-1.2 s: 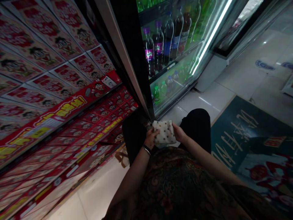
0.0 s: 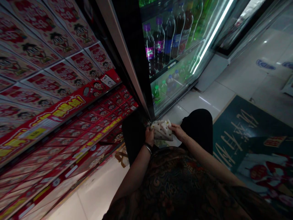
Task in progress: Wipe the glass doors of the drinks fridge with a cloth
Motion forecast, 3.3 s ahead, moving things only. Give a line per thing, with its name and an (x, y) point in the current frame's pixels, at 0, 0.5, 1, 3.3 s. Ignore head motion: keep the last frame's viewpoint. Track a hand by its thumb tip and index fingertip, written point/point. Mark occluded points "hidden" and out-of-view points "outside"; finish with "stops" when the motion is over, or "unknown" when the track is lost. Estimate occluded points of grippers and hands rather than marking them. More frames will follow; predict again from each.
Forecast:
white polka-dot cloth: (162, 130) (164, 130) (165, 132) (187, 79)
left hand: (154, 125)/(153, 126) (163, 131)/(162, 129) (164, 132)/(164, 133) unknown
right hand: (168, 127)/(166, 126) (166, 129)/(165, 131) (165, 131)/(167, 134) (203, 58)/(188, 65)

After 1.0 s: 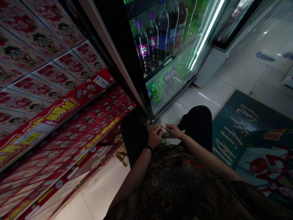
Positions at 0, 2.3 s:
white polka-dot cloth: (164, 130) (181, 76)
right hand: (164, 130)/(166, 132) (196, 53)/(182, 62)

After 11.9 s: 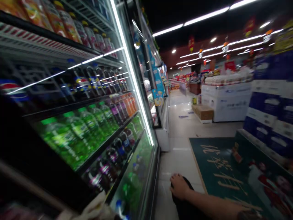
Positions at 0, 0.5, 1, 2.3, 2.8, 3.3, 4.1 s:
white polka-dot cloth: hidden hidden outside hidden (131, 184) (113, 189) (68, 202)
right hand: (170, 188)/(170, 183) (164, 200)/(166, 205) outside unknown

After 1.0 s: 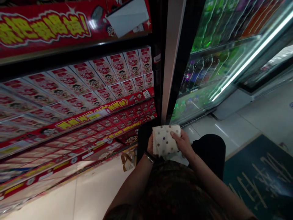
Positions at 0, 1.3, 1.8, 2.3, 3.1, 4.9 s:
white polka-dot cloth: (166, 140) hidden (210, 92) (202, 80) (183, 51) (260, 13)
left hand: (155, 128)/(166, 130) (155, 52)/(154, 47) outside (196, 119)/(214, 110) (168, 68)/(177, 52) unknown

